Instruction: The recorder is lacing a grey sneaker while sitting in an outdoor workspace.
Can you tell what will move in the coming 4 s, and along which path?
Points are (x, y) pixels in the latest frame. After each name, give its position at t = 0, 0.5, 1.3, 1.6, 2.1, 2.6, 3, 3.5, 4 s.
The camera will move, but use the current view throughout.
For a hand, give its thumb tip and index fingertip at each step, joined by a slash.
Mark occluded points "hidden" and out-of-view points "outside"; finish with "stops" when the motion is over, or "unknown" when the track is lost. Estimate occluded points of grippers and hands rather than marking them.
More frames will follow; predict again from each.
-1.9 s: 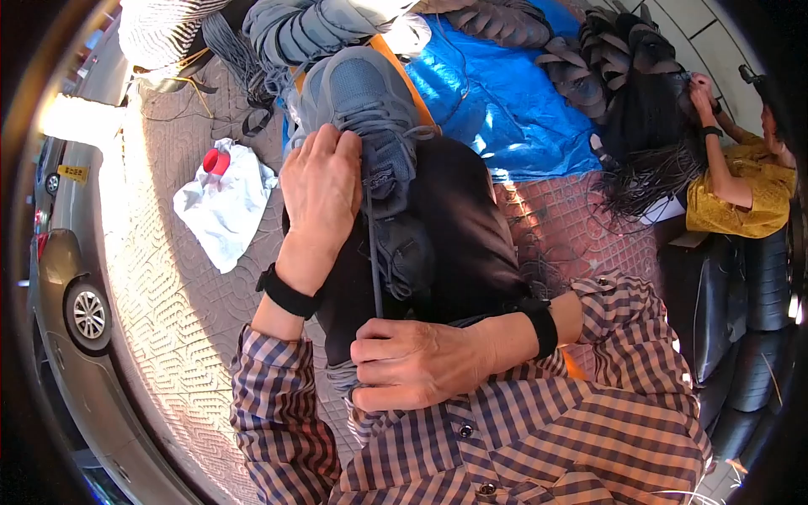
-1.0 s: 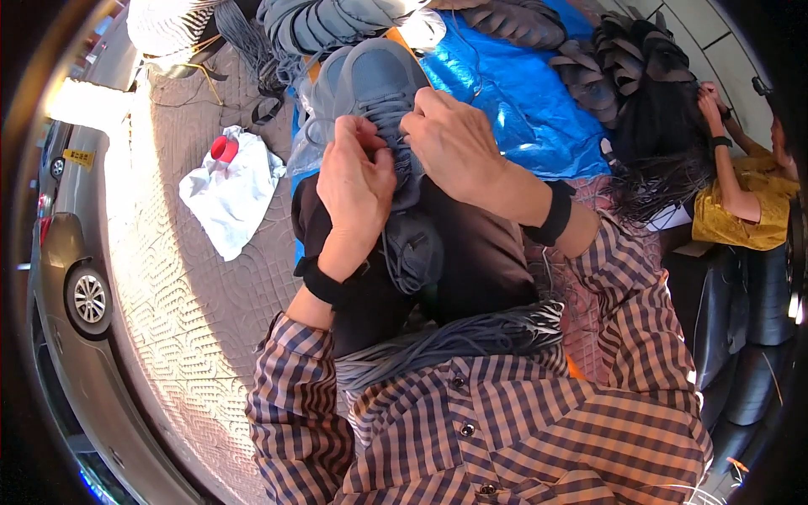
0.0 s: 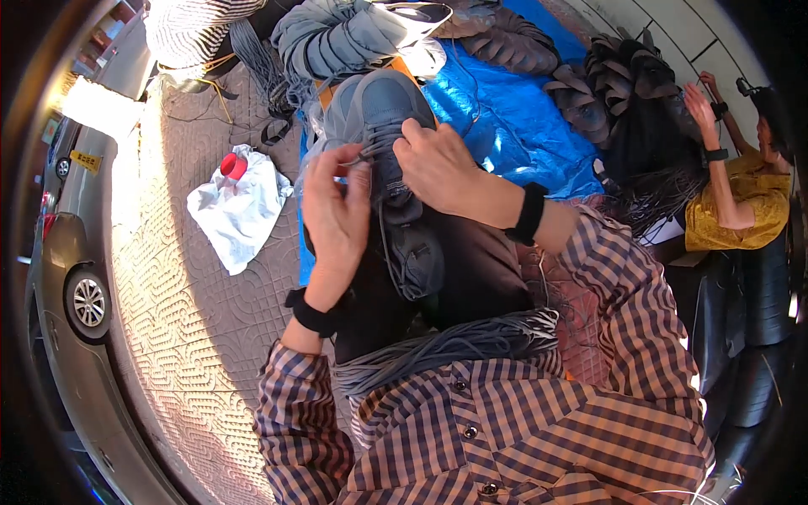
grey shoelace: (381, 149) (392, 146) (394, 146) (424, 155) (400, 148) (387, 158) (383, 161) (393, 148) (384, 153)
left hand: (364, 168)/(358, 153) (374, 157)/(375, 142) (347, 152)/(347, 153) (375, 165)/(365, 157) (371, 177)/(377, 158) (332, 224)/(332, 221) (314, 231)/(308, 219) (369, 160)/(368, 151) (375, 167)/(367, 159)
right hand: (413, 163)/(411, 157) (408, 161)/(409, 156) (451, 170)/(442, 174) (612, 180)/(617, 170) (433, 146)/(440, 140) (433, 142)/(437, 131) (419, 175)/(437, 164) (420, 164)/(429, 152) (404, 153)/(401, 148)

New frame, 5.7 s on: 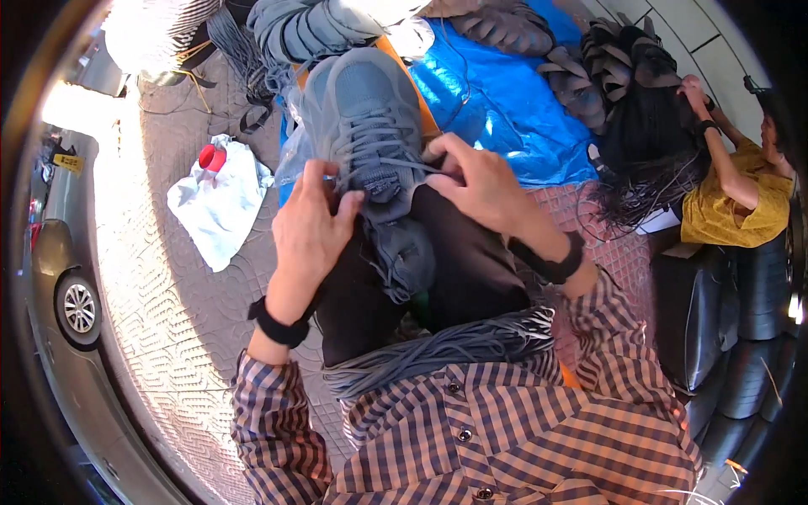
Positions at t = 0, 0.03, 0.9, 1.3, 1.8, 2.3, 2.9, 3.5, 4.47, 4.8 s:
grey shoelace: (379, 158) (378, 156) (378, 144) (376, 139) (376, 139) (376, 140) (369, 150) hidden (374, 136) (366, 135)
left hand: (341, 190)/(327, 171) (336, 195)/(325, 176) (152, 185)/(160, 175) (392, 201)/(401, 202) (407, 196)/(410, 183) (410, 196)/(418, 210) (320, 192)/(321, 189) (340, 181)/(336, 174) (348, 188)/(359, 168) (361, 215)/(361, 206)
right hand: (436, 175)/(441, 152) (446, 178)/(445, 155) (525, 84)/(519, 81) (428, 151)/(427, 148) (428, 149)/(429, 147) (434, 151)/(432, 152) (413, 166)/(429, 153) (421, 166)/(429, 145) (431, 169)/(414, 154) (410, 191)/(414, 187)

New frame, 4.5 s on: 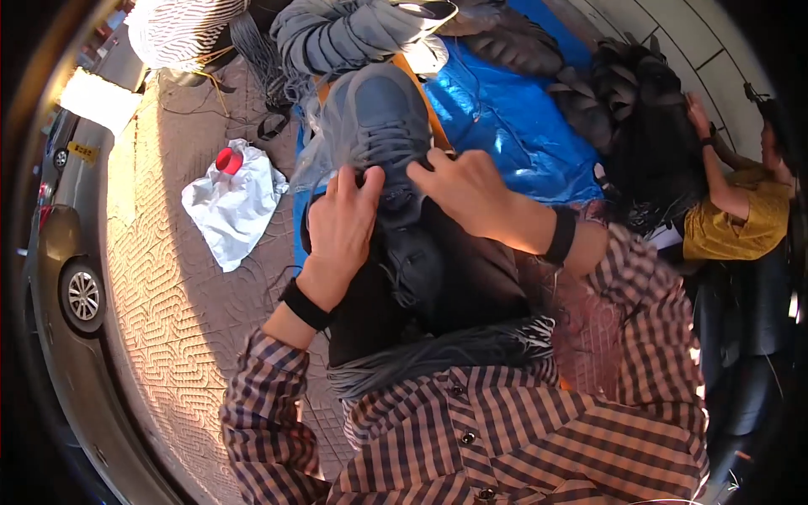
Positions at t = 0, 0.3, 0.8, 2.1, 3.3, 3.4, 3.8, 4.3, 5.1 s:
grey sneaker upper: (389, 141) (381, 138) (384, 144) (391, 148) (384, 140) (386, 138) (383, 141) (383, 141) (369, 152)
grey shoelace: (389, 149) (381, 148) (382, 164) (397, 186) (392, 177) (391, 182) (379, 239) (406, 133) (331, 123)
left hand: (363, 197)/(373, 179) (374, 223)/(374, 214) (334, 157)/(333, 133) (351, 193)/(352, 179) (408, 221)/(419, 222) (398, 249)/(408, 246) (382, 327)/(390, 334) (450, 366)/(461, 357) (438, 264)/(470, 231)
right hand: (441, 183)/(426, 168) (421, 202)/(424, 199) (392, 223)/(392, 222) (516, 221)/(499, 207) (441, 172)/(440, 166) (436, 175)/(435, 171) (415, 215)/(384, 197) (441, 57)/(409, 94) (287, 2)/(279, 20)

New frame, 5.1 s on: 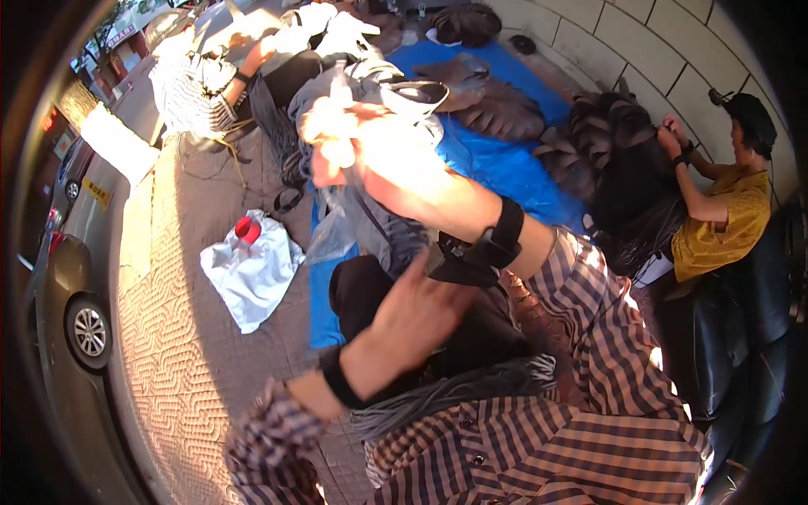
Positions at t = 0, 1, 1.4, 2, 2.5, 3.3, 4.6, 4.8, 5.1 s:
grey sneaker upper: (385, 227) (396, 217) (395, 225) (397, 226) (385, 265) (396, 317) hidden hidden hidden
grey shoelace: (366, 208) (400, 230) (401, 276) (405, 250) hidden hidden hidden hidden hidden
left hand: (443, 314)/(466, 285) (404, 278)/(409, 274) (377, 335)/(396, 324) (385, 271)/(370, 224) (464, 295)/(471, 280) (416, 361)/(415, 338) (395, 277)/(366, 256) (373, 257)/(364, 244) (359, 246)/(361, 226)
right hand: (332, 120)/(326, 131) (426, 288)/(418, 292) (436, 283)/(424, 275) (423, 221)/(418, 185) (383, 224)/(375, 221) (417, 205)/(421, 184) (414, 228)/(440, 219) (405, 234)/(432, 221) (427, 251)/(436, 219)

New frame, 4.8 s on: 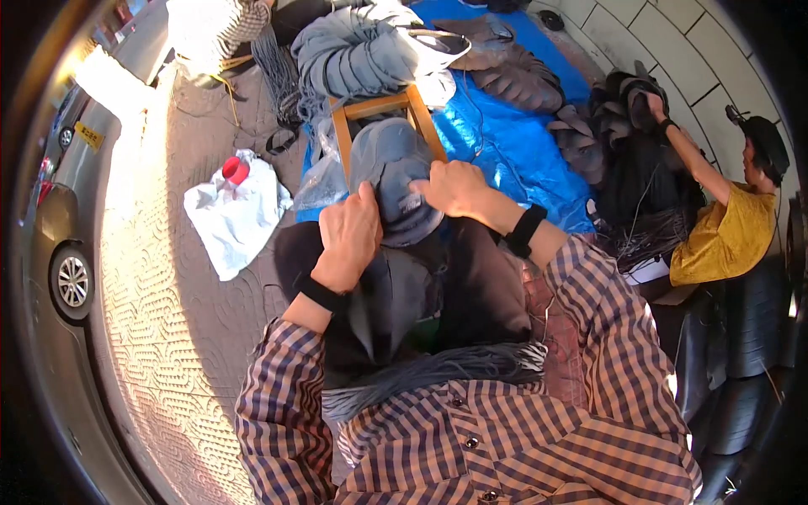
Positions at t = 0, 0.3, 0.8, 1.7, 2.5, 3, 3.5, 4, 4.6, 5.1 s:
grey shoelace: hidden hidden hidden hidden hidden (450, 343) (494, 207) (497, 224) (398, 325) (420, 321)
left hand: (375, 210)/(367, 193) (362, 195)/(366, 173) (364, 196)/(360, 171) (368, 196)/(356, 171) (428, 297)/(435, 277) (428, 342)/(430, 335) (170, 274)/(172, 264) (162, 272)/(167, 260) (124, 335)/(125, 320) (385, 198)/(386, 197)
right hand: (414, 189)/(444, 180) (435, 211)/(449, 178) (433, 191)/(416, 170) (426, 199)/(411, 169) (465, 272)/(460, 261) (479, 345)/(474, 333) (618, 214)/(603, 194) (626, 199)/(626, 185) (610, 243)/(606, 244) (456, 159)/(456, 158)

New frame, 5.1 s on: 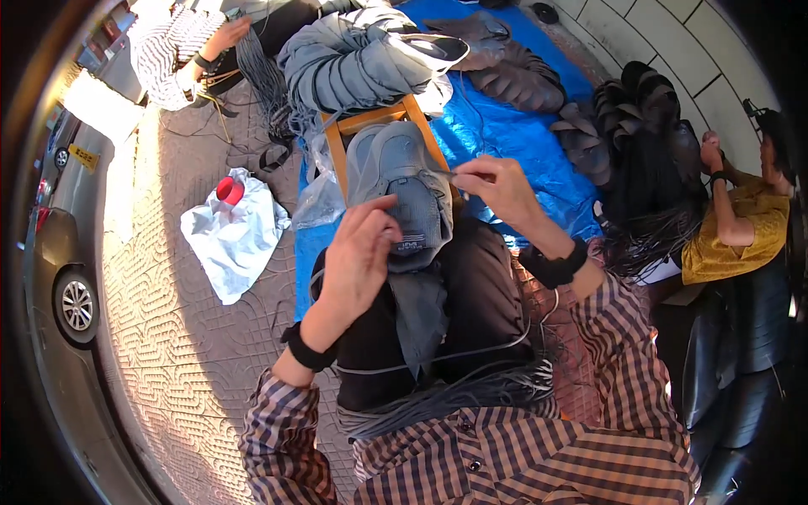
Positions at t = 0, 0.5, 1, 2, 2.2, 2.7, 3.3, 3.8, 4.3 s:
grey shoelace: (429, 361) (422, 361) (422, 359) (425, 365) (419, 367) (428, 363) (434, 368) (455, 301) (370, 178)
left hand: (384, 234)/(385, 234) (407, 247)/(407, 242) (408, 247)/(408, 242) (411, 265)/(413, 258) (374, 204)/(377, 203) (402, 203)/(397, 190) (384, 189)/(381, 175) (317, 189)/(315, 183) (88, 251)/(93, 238)
right hand: (459, 182)/(459, 180) (425, 181)/(428, 171) (421, 181)/(427, 176) (404, 180)/(400, 173) (421, 163)/(419, 150) (432, 198)/(427, 202) (464, 173)/(455, 180) (624, 180)/(614, 171) (694, 212)/(691, 205)

